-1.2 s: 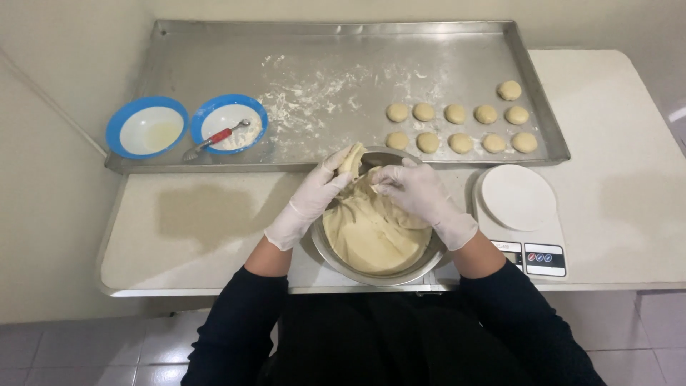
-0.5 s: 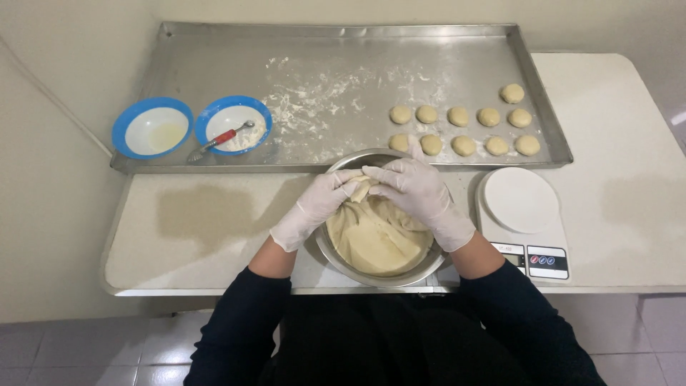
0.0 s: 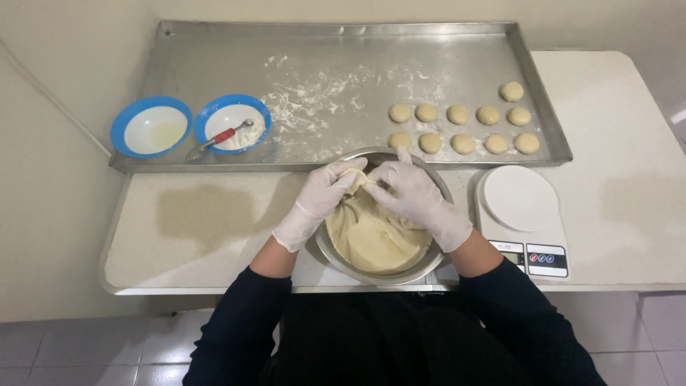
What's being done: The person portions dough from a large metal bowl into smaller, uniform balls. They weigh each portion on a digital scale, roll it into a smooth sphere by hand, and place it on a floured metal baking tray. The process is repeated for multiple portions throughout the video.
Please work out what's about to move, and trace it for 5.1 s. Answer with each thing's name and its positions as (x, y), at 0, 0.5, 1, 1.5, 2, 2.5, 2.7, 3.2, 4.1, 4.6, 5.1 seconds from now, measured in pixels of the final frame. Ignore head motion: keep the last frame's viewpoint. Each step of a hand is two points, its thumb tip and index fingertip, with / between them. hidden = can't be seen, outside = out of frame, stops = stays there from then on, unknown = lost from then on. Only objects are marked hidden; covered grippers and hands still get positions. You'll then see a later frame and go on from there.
small piece of dough: (357, 180) (355, 174) (351, 166) (372, 182) (394, 165) (377, 177) (368, 182) (358, 189) (398, 158) (508, 180) (532, 198)
left hand: (356, 178)/(366, 166) (352, 171)/(360, 157) (346, 162)/(350, 143) (364, 176)/(374, 155) (313, 164)/(358, 143) (332, 158)/(370, 154) (353, 173)/(375, 165) (357, 174)/(366, 164) (319, 151)/(357, 146) (326, 153)/(350, 148) (342, 148)/(358, 146)
right hand: (365, 191)/(369, 184) (408, 161)/(404, 158) (378, 195)/(383, 190) (358, 198)/(365, 165) (382, 176)/(395, 154) (369, 187)/(375, 165) (368, 182)/(370, 172) (385, 172)/(386, 140) (402, 159)/(407, 133) (496, 189)/(512, 173) (526, 204)/(534, 186)

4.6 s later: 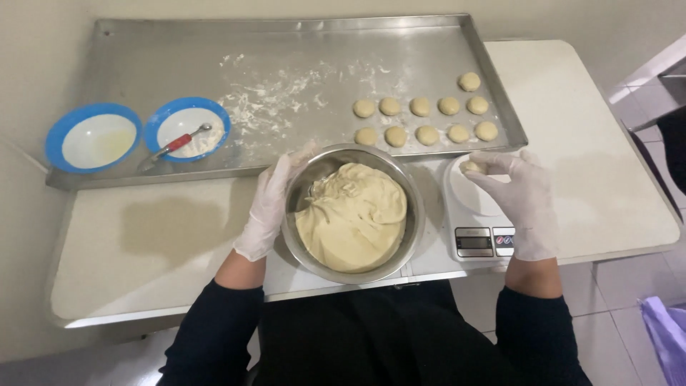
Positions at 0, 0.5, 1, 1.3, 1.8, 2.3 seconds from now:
small piece of dough: (472, 168) (494, 184) (505, 167) (487, 179) stops
left hand: (289, 154)/(314, 148) (306, 149)/(322, 145) (306, 137)/(331, 141) (285, 143)/(310, 143) (298, 148)/(310, 153) (278, 143)/(312, 146)
right hand: (461, 178)/(474, 161) (490, 190)/(496, 173) (536, 184)/(526, 158) (494, 189)/(494, 171) (500, 191)/(495, 171) (522, 193)/(511, 165)

